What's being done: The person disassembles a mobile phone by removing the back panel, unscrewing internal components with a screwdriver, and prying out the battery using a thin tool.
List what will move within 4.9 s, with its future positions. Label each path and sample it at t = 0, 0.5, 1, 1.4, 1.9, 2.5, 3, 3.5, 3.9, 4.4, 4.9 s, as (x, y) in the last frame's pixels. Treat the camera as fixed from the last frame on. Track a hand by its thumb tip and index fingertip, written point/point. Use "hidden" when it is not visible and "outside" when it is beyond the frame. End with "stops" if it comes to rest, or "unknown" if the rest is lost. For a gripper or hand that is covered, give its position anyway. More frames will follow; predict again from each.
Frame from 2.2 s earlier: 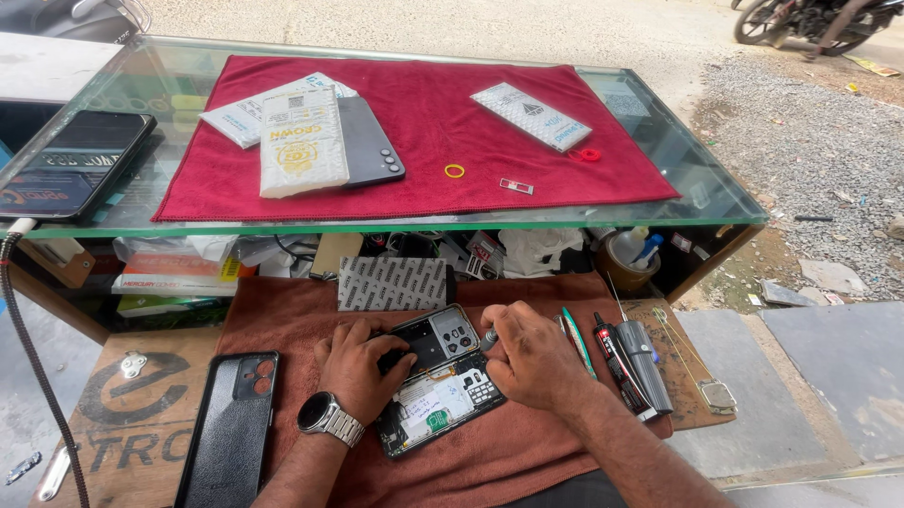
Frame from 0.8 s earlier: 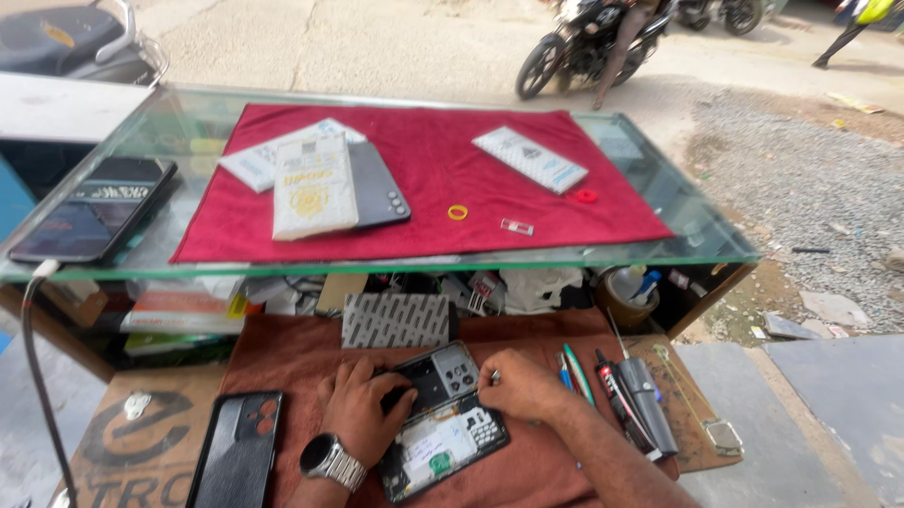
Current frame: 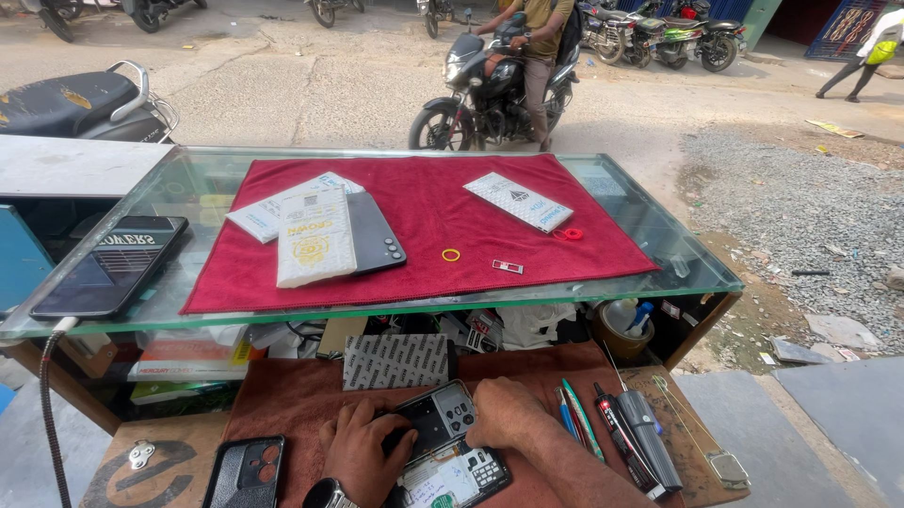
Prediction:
silver precision screwdriver: hidden hidden (505, 413) hidden hidden hidden hidden hidden hidden (470, 380) (526, 397)
left hand: (410, 440)/(406, 423) (413, 439)/(407, 423) (414, 434)/(408, 419) (414, 434)/(407, 419) (412, 435)/(407, 421) (411, 436)/(405, 422) (409, 429)/(402, 413) (408, 423)/(392, 410) (407, 427)/(393, 409) (405, 425)/(400, 412) (417, 437)/(406, 411)
right hand: (480, 439)/(486, 430) (483, 434)/(493, 431) (492, 431)/(491, 430) (495, 427)/(490, 428) (493, 431)/(489, 426) (486, 423)/(486, 424) (489, 427)/(491, 426) (488, 431)/(488, 426) (493, 432)/(494, 433) (464, 384)/(455, 377) (510, 406)/(550, 358)

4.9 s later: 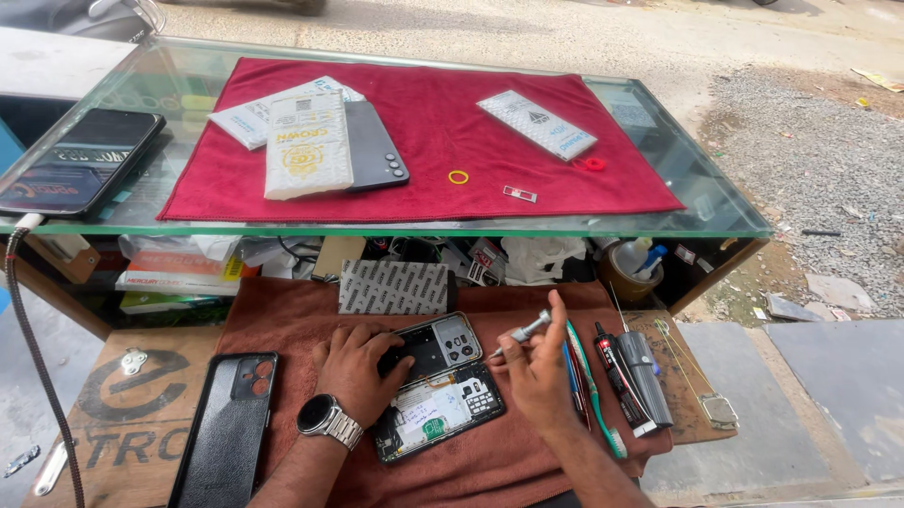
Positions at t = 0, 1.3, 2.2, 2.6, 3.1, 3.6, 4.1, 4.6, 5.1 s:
silver precision screwdriver: (523, 333) (481, 357) (496, 321) (433, 327) (511, 353) (495, 341) stops
black motherboard cover plate: (479, 397) (479, 397) (479, 397) (479, 397) (479, 397) (472, 401) (454, 361) (437, 322) (437, 324)
right hand: (505, 340)/(551, 296) (498, 362)/(490, 328) (493, 322)/(514, 273) (439, 322)/(457, 292) (504, 371)/(504, 330) (493, 406)/(444, 366) (482, 409)/(441, 372) (451, 324)/(432, 313) (462, 385)/(463, 380)

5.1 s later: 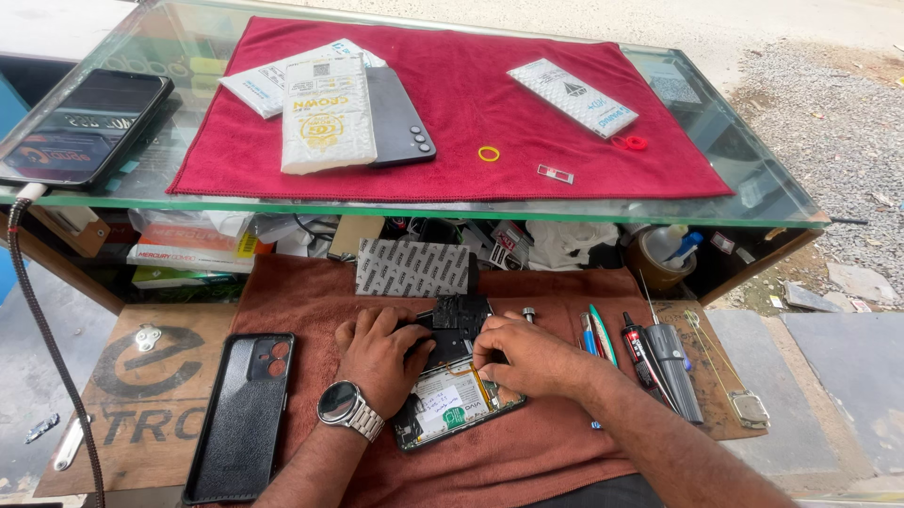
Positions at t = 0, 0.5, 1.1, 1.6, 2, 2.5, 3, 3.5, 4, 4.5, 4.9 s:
black motherboard cover plate: (459, 312) (459, 312) (454, 312) (472, 328) stops
left hand: (430, 347)/(424, 333) (426, 346)/(421, 330) (425, 348)/(419, 330) (425, 348)/(421, 331) (423, 346)/(419, 331) (425, 346)/(423, 333) (444, 389)/(435, 367) (463, 401)/(474, 383) (482, 402)/(496, 404) (478, 404)/(495, 401) (459, 384)/(466, 375)
right hand: (485, 376)/(485, 371) (480, 374)/(484, 372) (483, 340)/(481, 328) (475, 343)/(470, 316) (496, 352)/(489, 324) (515, 377)/(508, 358) (523, 386)/(507, 361) (539, 380)/(528, 355) stops

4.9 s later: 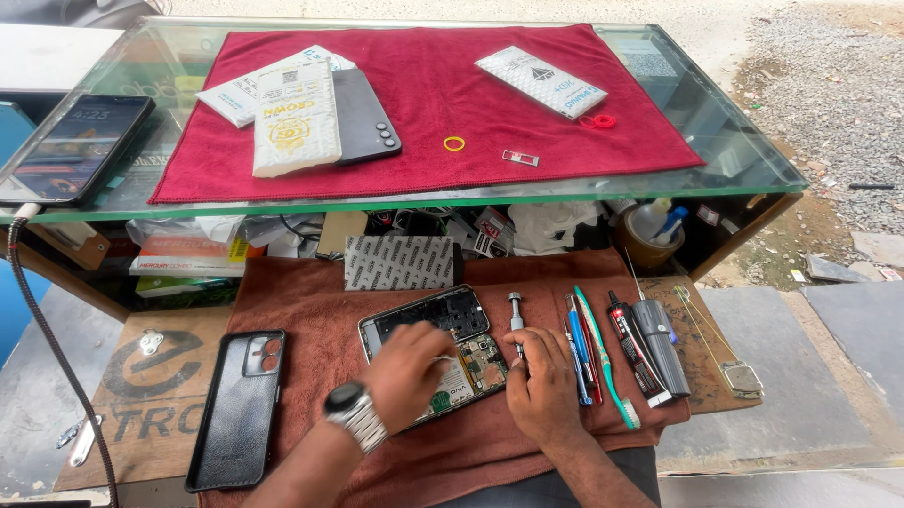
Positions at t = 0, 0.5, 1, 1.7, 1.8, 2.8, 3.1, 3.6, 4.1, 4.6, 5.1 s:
white phone battery with yellow edge: (448, 385) (448, 385) (448, 385) (448, 385) (448, 385) (428, 384) (427, 384) (442, 341) (415, 284) (334, 335) (343, 330)
left hand: (445, 367)/(451, 358) (425, 432)/(403, 362) (427, 431)/(406, 378) (385, 407)/(393, 395) (383, 404)/(390, 394) (409, 429)/(389, 374) (411, 427)/(388, 391) stops
right hand: (521, 361)/(510, 336) (462, 410)/(437, 382) (452, 410)/(432, 397) (452, 414)/(444, 405) (452, 414)/(444, 405) (435, 416)/(437, 404) (437, 413)/(440, 408) (470, 323)/(465, 326) (430, 265)/(427, 271) (339, 357)/(338, 347) (524, 332)/(514, 324)

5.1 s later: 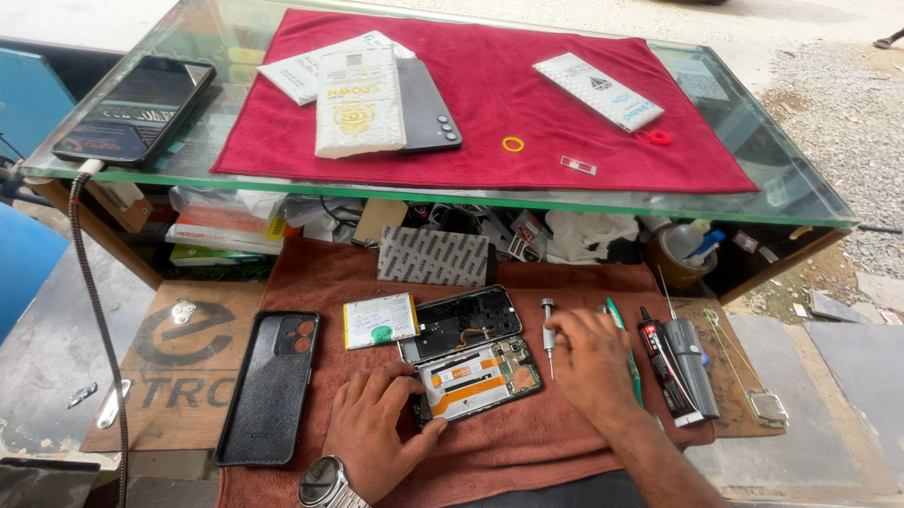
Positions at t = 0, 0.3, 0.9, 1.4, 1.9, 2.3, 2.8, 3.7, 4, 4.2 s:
thin flat metal pry tool: (562, 358) (562, 358) hidden hidden hidden hidden hidden (465, 362) (530, 363) (565, 364)
right hand: (558, 339)/(548, 330) (584, 369)/(585, 357) (504, 360)/(504, 363) (503, 367)/(505, 363) (507, 371)/(506, 362) (502, 369)/(503, 359) (502, 368)/(504, 358) (469, 360)/(464, 354) (518, 327)/(514, 316) (603, 326)/(599, 317)

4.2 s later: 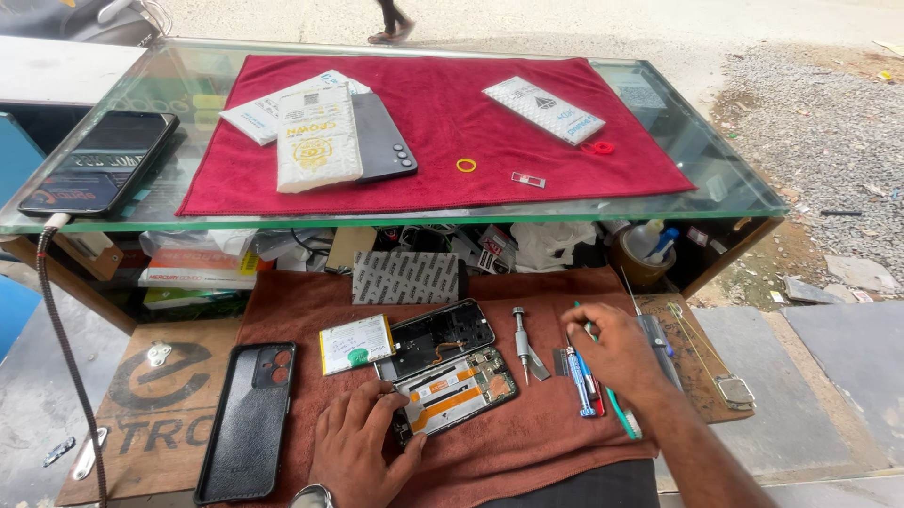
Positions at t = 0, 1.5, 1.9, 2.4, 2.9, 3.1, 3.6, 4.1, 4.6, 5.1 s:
white phone battery with yellow edge: (356, 344) (356, 344) (356, 344) (373, 342) (369, 342) (369, 346) (365, 340) (358, 331) (350, 321) (394, 339)
thin flat metal pry tool: (537, 365) (542, 326) (524, 333) (511, 334) (500, 341) stops
left hand: (417, 443)/(403, 391) (499, 410)/(484, 362) (494, 383)/(478, 330) (408, 384)/(396, 300) (401, 376)/(386, 314) (397, 372)/(387, 314) (394, 363)/(381, 320) (375, 335)/(365, 314) (366, 332)/(356, 295) (419, 359)/(409, 298)
right hand: (568, 325)/(565, 317) (530, 340)/(533, 338) (513, 364)/(523, 321) (483, 410)/(504, 335) (471, 417)/(494, 341) stops

